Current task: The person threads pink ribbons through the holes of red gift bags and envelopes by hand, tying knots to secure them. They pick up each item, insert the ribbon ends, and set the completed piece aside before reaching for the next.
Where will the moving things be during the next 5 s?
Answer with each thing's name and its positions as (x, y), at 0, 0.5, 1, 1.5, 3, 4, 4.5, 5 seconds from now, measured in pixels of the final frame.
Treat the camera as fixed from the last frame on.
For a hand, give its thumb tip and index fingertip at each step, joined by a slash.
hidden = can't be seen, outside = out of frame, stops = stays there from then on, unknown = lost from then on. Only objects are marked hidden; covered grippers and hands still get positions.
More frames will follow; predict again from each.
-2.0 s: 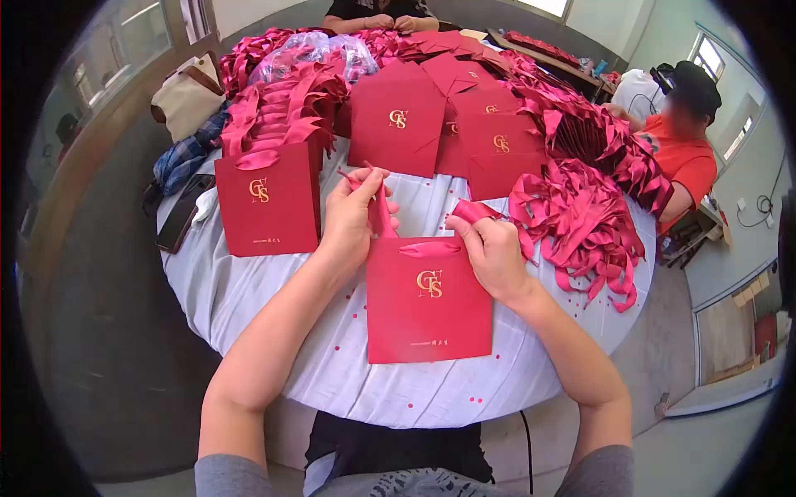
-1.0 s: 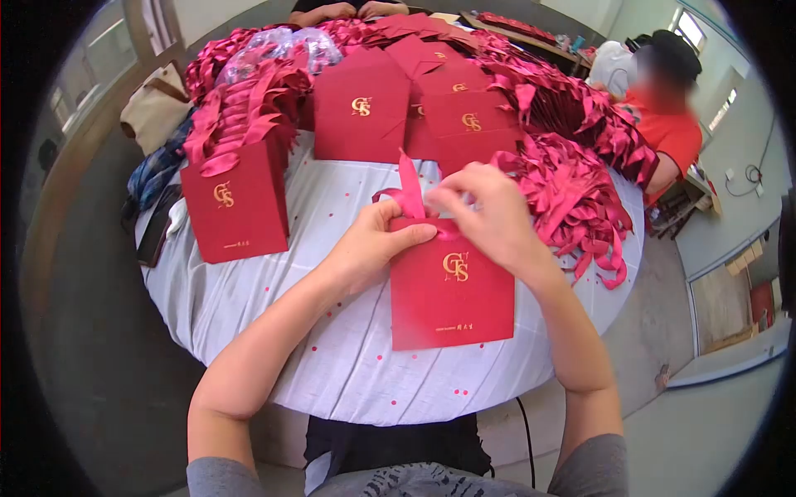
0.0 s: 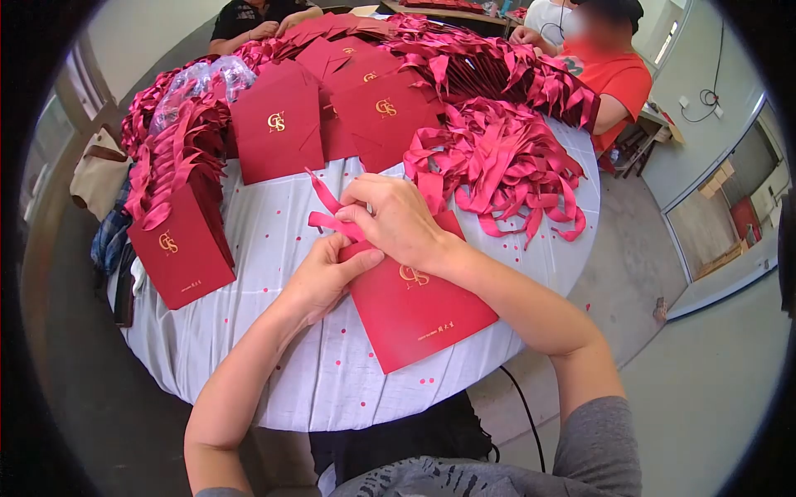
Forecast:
red gift bag with gold logo: (418, 296) (372, 239) (370, 257) (377, 261) (172, 281) stops
pink satin ribbon: (348, 226) (339, 186) (352, 197) (361, 205) (161, 240) stops
red gift bag with gold logo: (277, 130) (277, 130) (277, 130) (277, 130) (279, 128) (329, 274) (353, 294) (305, 268)
pink satin ribbon: hidden hidden hidden hidden hidden (382, 215) (388, 241) (410, 196)
left hand: (380, 249)/(383, 245) (310, 196)/(315, 202) (323, 212)/(329, 210) (334, 216)/(341, 213) (274, 143)/(239, 133) (299, 306)/(276, 267) (296, 282)/(287, 263) (229, 264)/(215, 253)
right hand: (345, 208)/(350, 203) (410, 108)/(439, 126) (367, 163)/(351, 151) (374, 159)/(369, 149) (337, 214)/(335, 206) (363, 204)/(368, 208) (344, 219)/(368, 210) (376, 162)/(394, 159)

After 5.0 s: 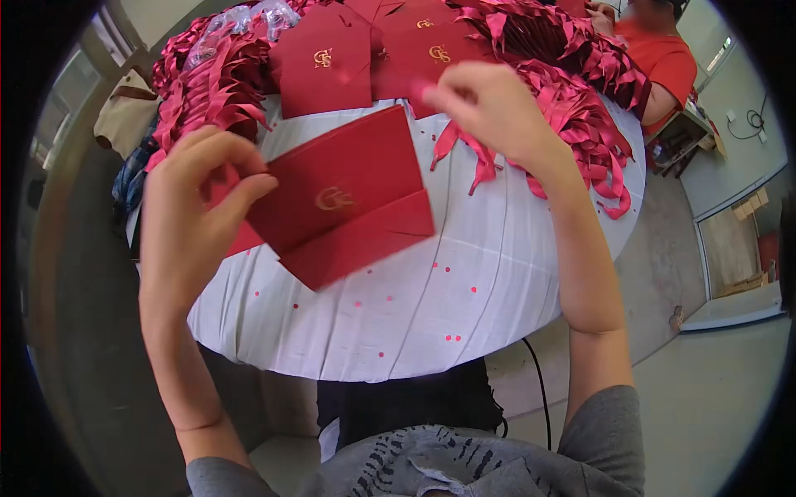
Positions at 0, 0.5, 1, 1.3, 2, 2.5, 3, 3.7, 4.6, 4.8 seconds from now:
red gift bag with gold logo: (342, 199) (324, 216) (340, 150) (364, 162) (369, 170) (368, 170) (384, 136) (403, 127) (405, 171) (405, 176)
pink satin ribbon: (463, 139) (447, 201) (487, 97) (403, 103) (385, 132) (384, 145) (392, 162) (395, 158) (435, 218) (428, 226)
left hand: (258, 184)/(245, 172) (229, 230)/(229, 224) (258, 158)/(260, 136) (298, 135)/(312, 114) (306, 138)/(320, 113) (318, 141)/(331, 114) (327, 152)/(335, 126) (335, 161)/(352, 130) (361, 179)/(362, 147) (376, 190)/(369, 155)
right hand: (431, 99)/(449, 99) (376, 144)/(386, 133) (487, 27)/(470, 14) (378, 103)/(374, 96) (357, 131)/(370, 132) (355, 148)/(369, 147) (357, 157)/(388, 167) (357, 153)/(376, 155) (381, 142)/(411, 140) (383, 149)/(404, 151)

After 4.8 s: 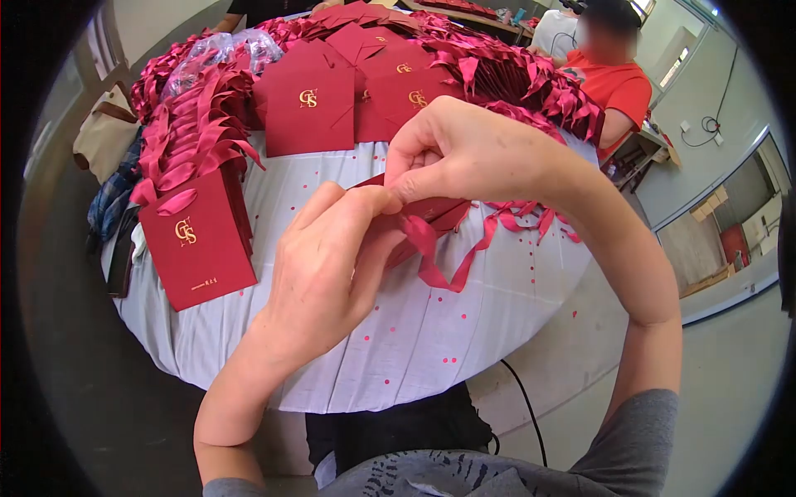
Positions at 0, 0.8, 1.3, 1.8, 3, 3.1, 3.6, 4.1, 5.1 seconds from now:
red gift bag with gold logo: (410, 221) (432, 216) (418, 220) (446, 212) (444, 202) (441, 203) (443, 214) (466, 218) (477, 231)
pink satin ribbon: (435, 263) (387, 209) (426, 258) (445, 247) (466, 251) (458, 251) (480, 251) (494, 263) (485, 268)
left hand: (391, 234)/(391, 204) (396, 237)/(391, 227) (382, 222)/(395, 189) (398, 220)/(406, 203) (436, 160)/(442, 146) (437, 163)/(442, 151) (442, 174)/(448, 159) (463, 187)/(469, 169) (470, 193)/(490, 169)
right hand: (397, 198)/(411, 199) (326, 95)/(330, 106) (427, 136)/(431, 155) (500, 268)/(502, 267) (511, 183)/(492, 181) (493, 182)/(476, 184) (474, 188)/(466, 206) (485, 207)/(482, 227) (480, 199)/(478, 203)

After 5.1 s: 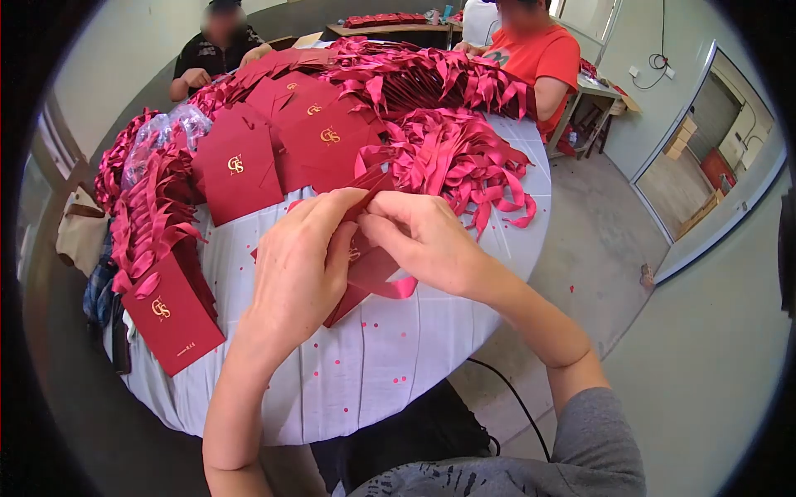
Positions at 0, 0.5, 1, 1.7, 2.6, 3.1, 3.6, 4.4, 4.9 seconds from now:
red gift bag with gold logo: (361, 258) (384, 265) (400, 276) (397, 265) (401, 262) (394, 267) (336, 280) (327, 309) (333, 258)
pink satin ribbon: (392, 287) (425, 280) (432, 294) (386, 220) (383, 183) (379, 183) (342, 225) (314, 260) (283, 210)
left hand: (346, 225)/(356, 197) (368, 244)/(368, 207) (379, 260)/(382, 240) (367, 255)/(373, 241) (386, 247)/(378, 244) (385, 248)/(374, 242) (269, 247)/(287, 199) (295, 240)/(301, 259) (255, 204)/(270, 211)
right hand: (366, 225)/(372, 227) (386, 230)/(400, 220) (402, 243)/(411, 236) (398, 171)/(359, 180) (381, 166)/(364, 170) (367, 204)/(370, 212) (342, 179)/(341, 174) (321, 221)/(325, 216) (369, 148)/(324, 183)

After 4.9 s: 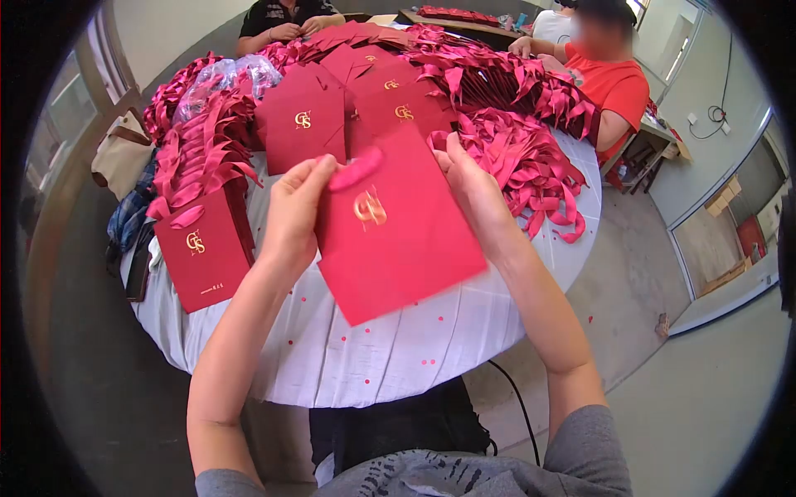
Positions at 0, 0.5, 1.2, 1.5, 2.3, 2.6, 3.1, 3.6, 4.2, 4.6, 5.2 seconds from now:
red gift bag with gold logo: (396, 227) (391, 189) (339, 171) (357, 214) (363, 227) (371, 222) (362, 229) (362, 225) (345, 207) stops
pink satin ribbon: (356, 170) (343, 145) (379, 106) (327, 196) (312, 186) (317, 182) (407, 134) (313, 179) (335, 136) (328, 138) (328, 142)
pink satin ribbon: hidden hidden hidden hidden hidden hidden hidden hidden (443, 190) (435, 190) (392, 167)
left hand: (329, 158)/(342, 168) (319, 144)/(329, 148) (301, 157)/(295, 149) (290, 223)/(283, 200) (293, 208)/(260, 199) (316, 224)/(308, 222) (317, 209)/(322, 199) (320, 217)/(311, 207) (288, 186)/(290, 184) (288, 189)/(290, 187) (287, 193)/(290, 193)
right hand: (456, 131)/(402, 154) (446, 174)/(410, 159) (384, 233)/(360, 185) (379, 255)/(359, 218) (379, 271)/(357, 232) (376, 270)/(357, 232) (379, 212)/(378, 163) (388, 208)/(399, 194) (457, 180)/(435, 174) (445, 188)/(438, 180) (369, 111)/(347, 118)

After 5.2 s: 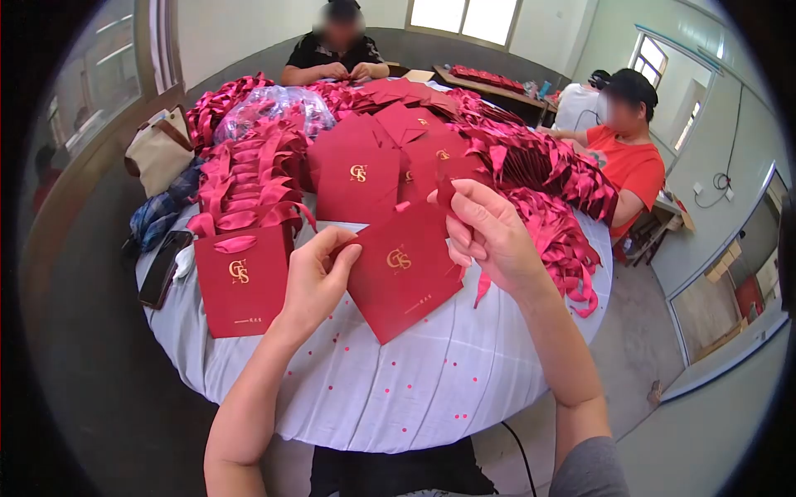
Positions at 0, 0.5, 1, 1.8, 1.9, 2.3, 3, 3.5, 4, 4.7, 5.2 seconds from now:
red gift bag with gold logo: (405, 271) (384, 259) (393, 275) (397, 276) (397, 276) (397, 269) (392, 267) (407, 246) (408, 243) (397, 247) (406, 257)
pink satin ribbon: (402, 207) (388, 190) (398, 198) (402, 203) (405, 202) (415, 198) (411, 195) (420, 195) (422, 196) (423, 196) (377, 250)
pink satin ribbon: (473, 248) (411, 240) (429, 274) (416, 267) (417, 266) (425, 279) (423, 296) (422, 295) (429, 299) (423, 271) (402, 321)
left hand: (356, 247)/(356, 248) (345, 239)/(347, 229) (348, 246)/(360, 240) (364, 258)/(370, 246) (368, 261)/(371, 246) (370, 270)/(372, 251) (379, 276)/(382, 259) (376, 271)/(376, 253) (382, 276)/(384, 257) (382, 280)/(383, 250) (392, 290)/(396, 265)
right hand: (460, 195)/(439, 197) (410, 220)/(391, 208) (394, 252)/(397, 256) (386, 266)/(392, 267) (386, 266)/(392, 267) (392, 272)/(399, 280) (404, 259)/(405, 271) (394, 274)/(401, 282) (399, 277)/(407, 288) (394, 270)/(406, 254) (407, 278)/(409, 259)

